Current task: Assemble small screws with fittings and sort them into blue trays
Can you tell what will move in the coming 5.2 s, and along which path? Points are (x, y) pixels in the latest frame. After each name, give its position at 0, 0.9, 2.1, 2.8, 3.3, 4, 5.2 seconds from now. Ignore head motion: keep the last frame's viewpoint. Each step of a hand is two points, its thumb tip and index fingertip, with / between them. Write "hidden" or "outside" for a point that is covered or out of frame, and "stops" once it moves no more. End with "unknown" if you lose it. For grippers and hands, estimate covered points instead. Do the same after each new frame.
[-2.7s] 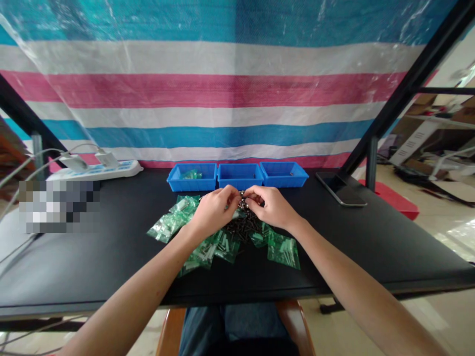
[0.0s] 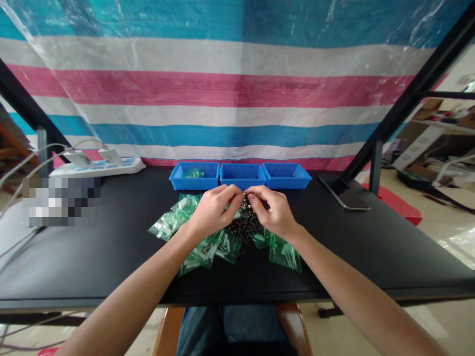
left hand: (241, 195)/(239, 202) (243, 198)/(245, 198) (241, 201)/(243, 201) (244, 200)/(235, 215) (239, 196)/(240, 199) (221, 219)/(221, 217) (212, 215)/(217, 215)
right hand: (248, 196)/(243, 195) (250, 194)/(243, 191) (246, 194)/(238, 191) (250, 189)/(245, 194) (246, 194)/(243, 194) (252, 184)/(252, 176) (233, 209)/(230, 207)

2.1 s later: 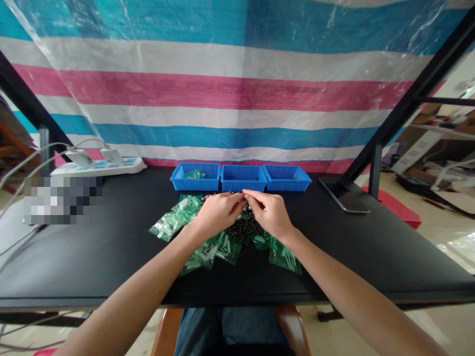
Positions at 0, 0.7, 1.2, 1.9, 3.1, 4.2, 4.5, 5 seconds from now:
left hand: (242, 202)/(244, 202) (246, 201)/(236, 216) (241, 197)/(241, 200) (222, 220)/(222, 218) (213, 216)/(218, 216) (213, 218)/(220, 218) (212, 214)/(218, 216) (208, 217)/(210, 217)
right hand: (247, 196)/(240, 192) (251, 191)/(246, 196) (247, 195)/(244, 196) (253, 186)/(253, 178) (234, 211)/(231, 208) stops

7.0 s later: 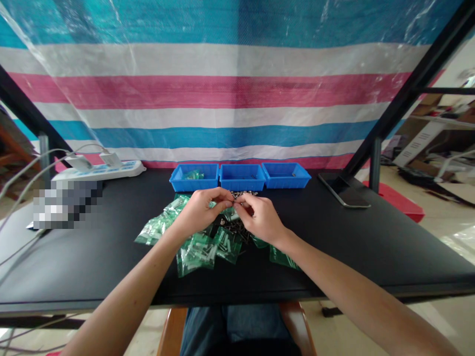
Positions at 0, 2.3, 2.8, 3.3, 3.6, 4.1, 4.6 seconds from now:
small dark screw: (235, 201) hidden hidden (257, 163) (250, 187) (235, 196) (241, 195)

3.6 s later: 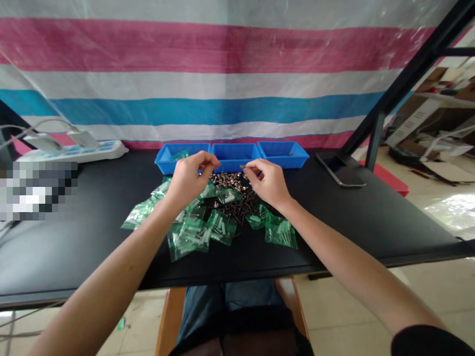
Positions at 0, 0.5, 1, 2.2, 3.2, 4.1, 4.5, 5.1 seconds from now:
small dark screw: (243, 167) (228, 178) (234, 176) (254, 162) (247, 168) (244, 171) (241, 173) (238, 172)
left hand: (215, 163)/(219, 164) (222, 180)/(230, 175) (229, 177)/(229, 181) (229, 169)/(230, 173) (213, 171)/(204, 182) outside outside (215, 163)/(224, 161)
right hand: (244, 168)/(242, 172) (231, 179)/(229, 183) (234, 176)/(233, 183) (258, 159)/(256, 167) (252, 166)/(250, 172) (247, 170)/(247, 176) (244, 171)/(244, 177) (242, 171)/(241, 179)

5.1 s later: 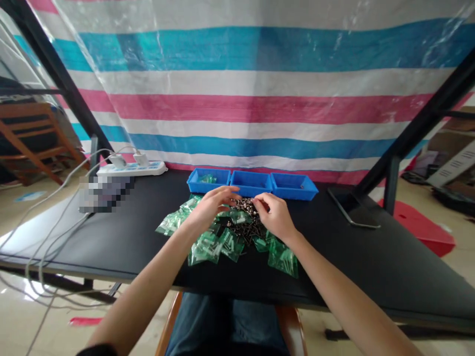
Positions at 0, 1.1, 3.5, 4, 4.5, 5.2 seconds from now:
small dark screw: (252, 200) (257, 196) (232, 187) hidden hidden hidden
left hand: (235, 192)/(241, 190) (255, 197)/(256, 200) (230, 189)/(234, 191) (215, 184)/(220, 184) (224, 188)/(227, 182) (234, 186)/(238, 178)
right hand: (255, 200)/(254, 206) (260, 199)/(257, 197) unknown

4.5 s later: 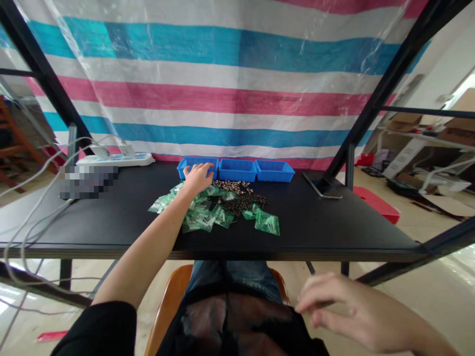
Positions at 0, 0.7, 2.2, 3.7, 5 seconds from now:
left hand: (213, 171)/(215, 167) (222, 170)/(225, 164) (216, 172)/(223, 165) (213, 172)/(221, 164) (217, 179)/(223, 171)

